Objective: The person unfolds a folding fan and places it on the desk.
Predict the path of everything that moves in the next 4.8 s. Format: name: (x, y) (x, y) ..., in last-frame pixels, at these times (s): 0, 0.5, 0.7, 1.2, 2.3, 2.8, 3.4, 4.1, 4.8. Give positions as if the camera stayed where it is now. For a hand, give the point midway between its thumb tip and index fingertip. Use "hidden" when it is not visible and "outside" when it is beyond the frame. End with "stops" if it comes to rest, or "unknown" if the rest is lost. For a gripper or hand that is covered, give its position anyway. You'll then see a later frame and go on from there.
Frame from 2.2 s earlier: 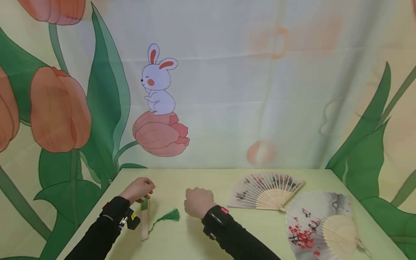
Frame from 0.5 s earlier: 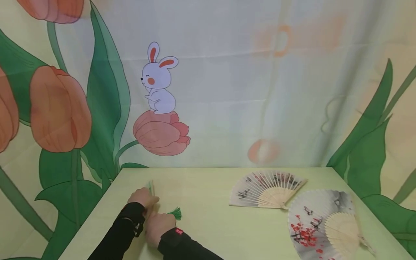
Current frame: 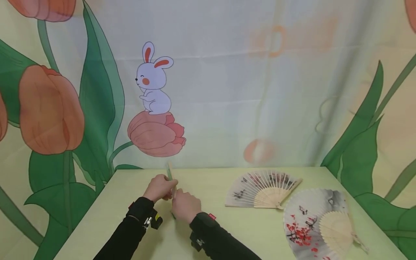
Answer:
green folding fan with tassel: (172, 188) (212, 164) (219, 160) (230, 158) (228, 155) (228, 152) (229, 151) (230, 148) (231, 148)
left hand: (175, 181) (215, 170) (221, 167) (229, 165) (225, 166) (223, 165) (221, 165) stops
right hand: (177, 198) (211, 174) (216, 172) (226, 171) (229, 166) (231, 162) (236, 158) (241, 156) (242, 163)

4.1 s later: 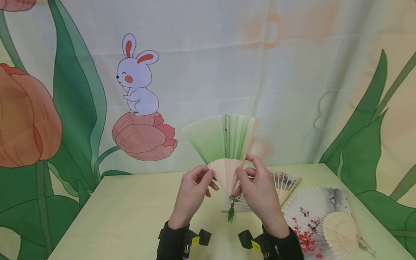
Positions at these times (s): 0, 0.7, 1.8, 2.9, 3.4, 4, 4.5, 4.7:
green folding fan with tassel: (224, 152) (226, 152) (221, 147) (223, 142) (223, 141) (225, 139) (229, 137) (230, 137)
left hand: (216, 171) (214, 171) (209, 171) (206, 169) (206, 168) (207, 173) stops
right hand: (237, 160) (238, 167) (244, 164) (249, 160) (251, 160) (257, 158) (262, 157) (263, 157)

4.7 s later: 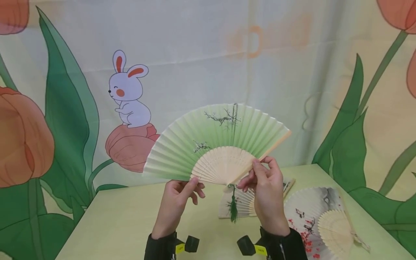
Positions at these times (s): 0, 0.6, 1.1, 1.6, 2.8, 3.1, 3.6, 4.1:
green folding fan with tassel: (220, 142) (221, 140) (219, 137) (218, 135) (196, 161) (185, 174) (180, 193) (177, 201)
left hand: (200, 178) (199, 178) (196, 176) (193, 173) (141, 198) (132, 209) (130, 220) (130, 223)
right hand: (252, 159) (254, 159) (252, 158) (250, 159) (224, 172) (213, 182) (208, 194) (204, 201)

